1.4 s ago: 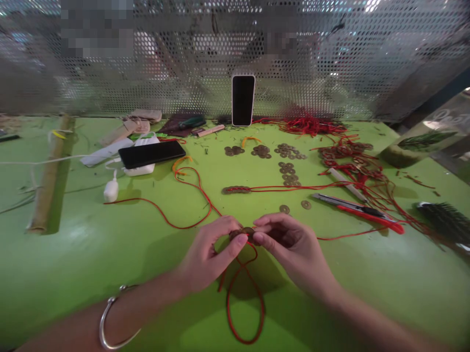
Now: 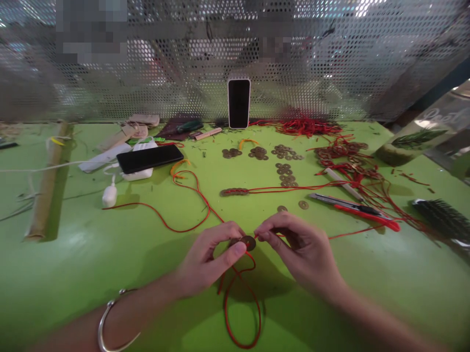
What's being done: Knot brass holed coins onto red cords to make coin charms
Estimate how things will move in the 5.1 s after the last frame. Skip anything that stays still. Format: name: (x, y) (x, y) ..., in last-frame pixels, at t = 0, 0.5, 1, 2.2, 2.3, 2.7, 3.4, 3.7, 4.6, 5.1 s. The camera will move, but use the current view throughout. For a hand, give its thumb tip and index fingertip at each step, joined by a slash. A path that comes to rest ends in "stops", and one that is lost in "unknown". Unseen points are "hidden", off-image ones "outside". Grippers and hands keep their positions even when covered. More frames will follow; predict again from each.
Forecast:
coin charm on red cord: (245, 242) (247, 246) (245, 244) (242, 240) (242, 239) (239, 235) (245, 237) (246, 238) (245, 242) (244, 237)
right hand: (261, 233)/(257, 235) (271, 225)/(270, 225) (275, 221)/(269, 214) (389, 178)/(395, 181) (415, 177)/(424, 181) unknown

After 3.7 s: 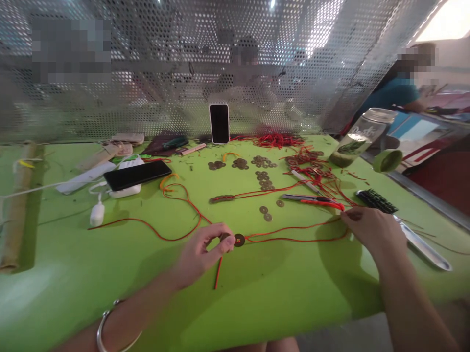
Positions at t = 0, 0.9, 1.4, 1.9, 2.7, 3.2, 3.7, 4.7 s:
coin charm on red cord: (236, 240) (235, 237) (234, 234) (234, 234) (230, 229) (230, 230) (233, 233) (234, 236)
left hand: (235, 238)/(232, 251) (235, 236)/(231, 249) (234, 233)/(231, 247) (234, 232)/(233, 246) (231, 226)/(231, 239) (230, 226)/(228, 242) (233, 229)/(230, 245) (239, 246)/(234, 244)
right hand: (342, 214)/(344, 218) (260, 220)/(261, 221) (244, 230)/(241, 232) (245, 231)/(241, 233) (269, 204)/(268, 204) unknown

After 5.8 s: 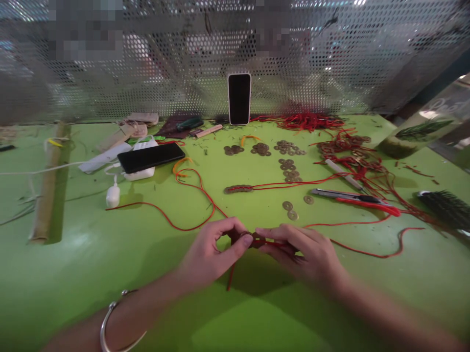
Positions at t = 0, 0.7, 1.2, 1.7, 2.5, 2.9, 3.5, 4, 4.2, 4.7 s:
coin charm on red cord: (253, 240) (256, 234) (256, 237) (252, 266) (256, 264) (318, 200) (316, 182) (272, 209) stops
loose red cord: (184, 229) (184, 229) (184, 229) (186, 229) (169, 192) (170, 210) stops
black smartphone: (151, 156) (151, 156) (151, 156) (151, 156) (151, 156) (151, 156) (151, 156) (151, 156) (151, 156) (163, 153)
white power bank: (140, 173) (140, 173) (140, 173) (140, 173) (140, 173) (140, 173) (140, 173) (140, 173) (140, 173) (136, 150)
brass holed coin: (292, 215) (292, 215) (292, 215) (292, 215) (292, 215) (282, 213) (267, 210) (255, 220) stops
left hand: (253, 237)/(247, 248) (255, 243)/(257, 229) (254, 248)/(257, 226) (243, 257)/(252, 257) (179, 211)/(177, 194) (317, 238)/(311, 209) (264, 263)/(266, 214) (247, 246)/(247, 215) (190, 172)/(193, 160) (176, 160)/(163, 145)
right hand: (264, 247)/(259, 236) (270, 242)/(264, 232) (268, 244)/(266, 233) (266, 275)/(260, 259) (272, 274)/(261, 258) (329, 211)/(328, 200) (323, 192)/(322, 180) (280, 215)/(275, 206) stops

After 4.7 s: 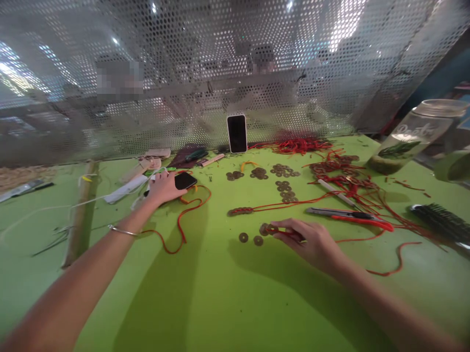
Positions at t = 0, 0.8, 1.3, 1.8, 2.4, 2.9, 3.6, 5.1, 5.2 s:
coin charm on red cord: (270, 230) (272, 229) (272, 231) (247, 256) (251, 254) (249, 257) (250, 257) (203, 263) (201, 265)
black smartphone: (176, 183) (178, 191) (184, 194) stops
white earbud case: (137, 229) (139, 238) (138, 240) stops
left hand: (187, 187)/(176, 175) (171, 205)/(168, 195) (190, 210)/(171, 189) (246, 262)/(247, 243) (246, 291)/(250, 260) (249, 290)/(249, 262) (250, 283)/(249, 259) (199, 277)/(209, 260) (204, 273)/(211, 256)
right hand: (277, 234)/(271, 227) (281, 234)/(275, 227) (281, 235)/(274, 229) (260, 261)/(252, 255) (257, 258)/(254, 258) (256, 260)/(251, 259) (273, 252)/(275, 257) (347, 221)/(347, 214) (329, 231)/(325, 227)

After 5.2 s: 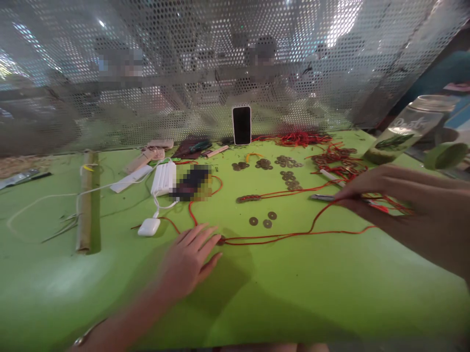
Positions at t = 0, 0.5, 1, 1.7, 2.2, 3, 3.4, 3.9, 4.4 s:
coin charm on red cord: (221, 241) (233, 243) (219, 234) (216, 231) (221, 231) (221, 231) (221, 230) (223, 230) (227, 231)
brass holed coin: (253, 221) (253, 221) (253, 221) (253, 221) (254, 217) (254, 216) (254, 217) (253, 225) (247, 229)
left hand: (219, 251)/(224, 237) (256, 221)/(253, 230) (220, 207)/(223, 206) (226, 224)/(231, 221) (230, 225)/(235, 224) (231, 225)/(236, 223) (231, 224)/(235, 223) (240, 231)/(241, 217) (242, 234)/(242, 231)
right hand: (343, 203)/(340, 198) (263, 218)/(259, 218) (257, 222)/(257, 221) (255, 225)/(258, 224) (255, 220)/(259, 220) (255, 219)/(253, 216) (256, 222)/(253, 217) (256, 230)/(249, 220) (252, 232)/(252, 218)

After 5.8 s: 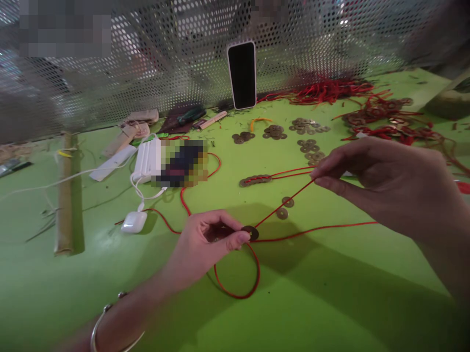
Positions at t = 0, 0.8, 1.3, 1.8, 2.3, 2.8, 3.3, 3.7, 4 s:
coin charm on red cord: (220, 235) (227, 242) (222, 235) (219, 233) (221, 232) (227, 236) stops
brass holed coin: (250, 234) (255, 244) (250, 236) (248, 234) (249, 232) (255, 228) (259, 226) (253, 234) (251, 240)
left hand: (248, 237)/(242, 236) (253, 246)/(244, 249) (249, 238)/(238, 242) (248, 238)/(236, 240) (248, 233)/(241, 236) (252, 241)/(251, 230) (245, 234)/(250, 227) (251, 240)/(253, 232) (251, 242)/(251, 242)
right hand: (320, 180)/(324, 170) (270, 237)/(264, 241) (304, 197)/(299, 202) (333, 163)/(328, 167) (298, 195)/(287, 171) (265, 228)/(263, 236) (269, 227)/(273, 238) (262, 236)/(257, 239) (267, 231)/(267, 240)

